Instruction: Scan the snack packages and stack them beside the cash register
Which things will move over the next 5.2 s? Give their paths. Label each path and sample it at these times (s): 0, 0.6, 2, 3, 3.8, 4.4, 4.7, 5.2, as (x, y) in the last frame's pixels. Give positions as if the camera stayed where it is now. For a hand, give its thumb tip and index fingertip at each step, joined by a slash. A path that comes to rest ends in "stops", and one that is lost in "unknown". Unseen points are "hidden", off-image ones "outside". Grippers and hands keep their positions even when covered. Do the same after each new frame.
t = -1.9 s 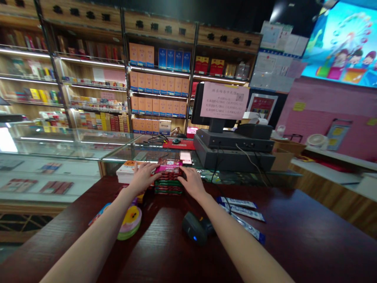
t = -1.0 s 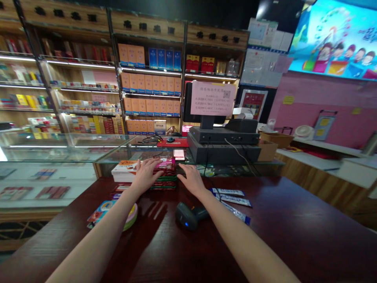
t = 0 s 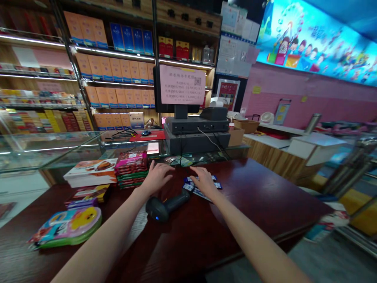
blue and white snack stick packet: (206, 178) (206, 178) (208, 172) (171, 168) (154, 175) (153, 176) (152, 177) (155, 176)
left hand: (171, 175)/(175, 171) (188, 178)/(194, 175) (199, 175)/(201, 173) (161, 172)/(164, 163) (140, 181)/(143, 173) (138, 181)/(141, 176) (136, 179)/(139, 174) (142, 183)/(143, 170)
right hand: (192, 176)/(190, 167) (207, 178)/(203, 171) (219, 173)/(215, 169) (185, 171)/(182, 167) (167, 177)/(164, 171) (169, 178)/(164, 171) (168, 177)/(165, 173) (168, 176)/(168, 171)

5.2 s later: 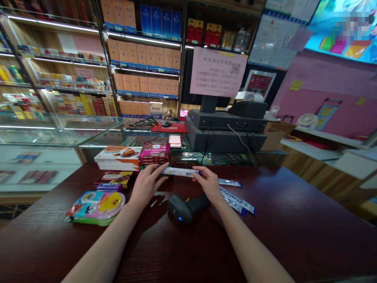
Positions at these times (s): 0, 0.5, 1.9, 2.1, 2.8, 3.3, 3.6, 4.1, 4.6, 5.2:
black handheld barcode scanner: (185, 208) (185, 208) (184, 207) (183, 207) (187, 187) (188, 186) (184, 202) (183, 208) stops
blue and white snack stick packet: (180, 172) (179, 174) (162, 162) (162, 162) (163, 163) (163, 163) (163, 163) (164, 165) (178, 177) (177, 179)
left hand: (165, 177)/(167, 163) (163, 176)/(168, 166) (144, 167)/(149, 159) (144, 167)/(149, 159) (144, 168)/(150, 160) (144, 168)/(150, 160) (145, 168)/(150, 160) (147, 169)/(152, 160) (161, 175)/(167, 169) (164, 180)/(169, 175)
right hand: (193, 174)/(192, 168) (191, 176)/(191, 169) (196, 216)/(183, 193) (192, 218)/(181, 194) (193, 198)/(188, 176) (194, 197)/(189, 175) (193, 213)/(182, 185) (194, 223)/(179, 193) (197, 172)/(193, 172) (192, 175)/(187, 175)

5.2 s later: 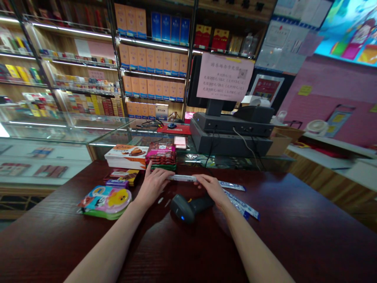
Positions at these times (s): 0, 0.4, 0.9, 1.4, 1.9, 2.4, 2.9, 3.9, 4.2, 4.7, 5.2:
blue and white snack stick packet: (182, 178) (177, 184) (172, 185) (163, 182) stops
blue and white snack stick packet: (242, 204) (242, 204) (242, 204) (242, 204) (242, 204) (242, 204) (242, 204) (242, 204) (242, 204) (246, 198) (252, 195)
left hand: (169, 180)/(174, 175) (162, 184)/(168, 185) (156, 188)/(166, 183) (151, 191)/(160, 183) (148, 189)/(157, 182) (149, 188)/(157, 182) (152, 185)/(163, 178) (205, 182)/(210, 181) (215, 187)/(222, 186) (229, 192)/(232, 191) (230, 194)/(236, 187)
right hand: (196, 176)/(192, 176) (189, 185)/(186, 180) (182, 189)/(179, 183) (178, 186)/(173, 184) (177, 185)/(170, 184) (179, 184)/(172, 183) (191, 183)/(183, 182) (233, 193)/(224, 188) (238, 199)/(231, 196) (246, 202)/(238, 195) (251, 198)/(245, 191)

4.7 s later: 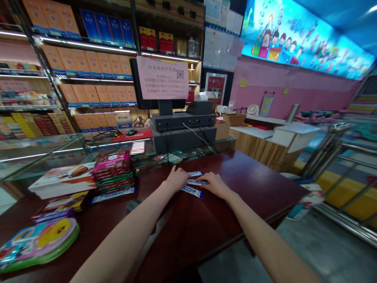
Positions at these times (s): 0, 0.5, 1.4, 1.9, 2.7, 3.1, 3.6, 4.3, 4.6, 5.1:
blue and white snack stick packet: (194, 182) (198, 178) (171, 171) (144, 174) (123, 182) (124, 181) (124, 183) (121, 183) (119, 183) (117, 183)
left hand: (187, 181)/(191, 179) (188, 183)/(193, 175) (158, 174)/(162, 168) (133, 179)/(138, 172) (115, 188)/(120, 179) (115, 186)/(117, 177) (119, 190)/(120, 179) (113, 190)/(114, 180) (110, 191)/(112, 181) (107, 191)/(110, 182)
right hand: (202, 185)/(196, 181) (205, 180)/(200, 176) (183, 172)/(179, 166) (167, 174)/(162, 168) (151, 178)/(149, 175) (151, 175)/(150, 172) (150, 175)/(151, 173) (156, 175)/(154, 172) (154, 191)/(151, 187) (156, 214)/(144, 199)

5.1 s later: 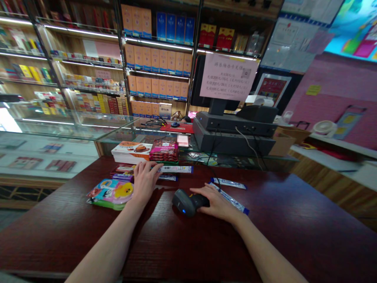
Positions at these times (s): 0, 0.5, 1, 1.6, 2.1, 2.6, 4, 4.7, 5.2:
black handheld barcode scanner: (189, 203) (189, 192) (190, 190) (188, 201) stops
blue and white snack stick packet: (176, 169) (176, 169) (175, 169) (175, 168) (176, 169) (189, 177) (181, 177) (165, 182) (162, 182)
left hand: (160, 172)/(162, 165) (161, 172)/(163, 164) (160, 172)/(163, 164) (160, 172)/(162, 163) (161, 172)/(162, 164) (171, 175)/(175, 169) (167, 180)/(172, 172) (148, 180)/(155, 176) (146, 178)/(152, 176)
right hand: (197, 210)/(189, 190) (196, 200)/(191, 180) (196, 199)/(192, 177) (195, 208)/(190, 182) (196, 210)/(190, 188) (205, 175)/(199, 176) (197, 181)/(194, 171) (179, 187)/(177, 180) (174, 188)/(175, 183)

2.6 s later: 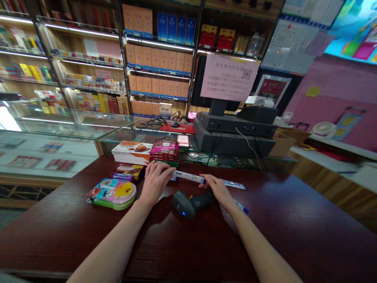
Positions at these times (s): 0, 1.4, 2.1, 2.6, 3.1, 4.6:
blue and white snack stick packet: (189, 177) (182, 177) (166, 181) (163, 182) (163, 181) (155, 181)
left hand: (171, 175)/(175, 169) (168, 180)/(172, 172) (148, 179)/(155, 176) (146, 178)/(152, 176) (146, 178)/(151, 176) (205, 176)/(206, 175)
right hand: (205, 175)/(199, 176) (197, 181)/(194, 171) (179, 187)/(177, 180) (174, 188)/(175, 183) (173, 188)/(174, 182) (226, 182)/(221, 180)

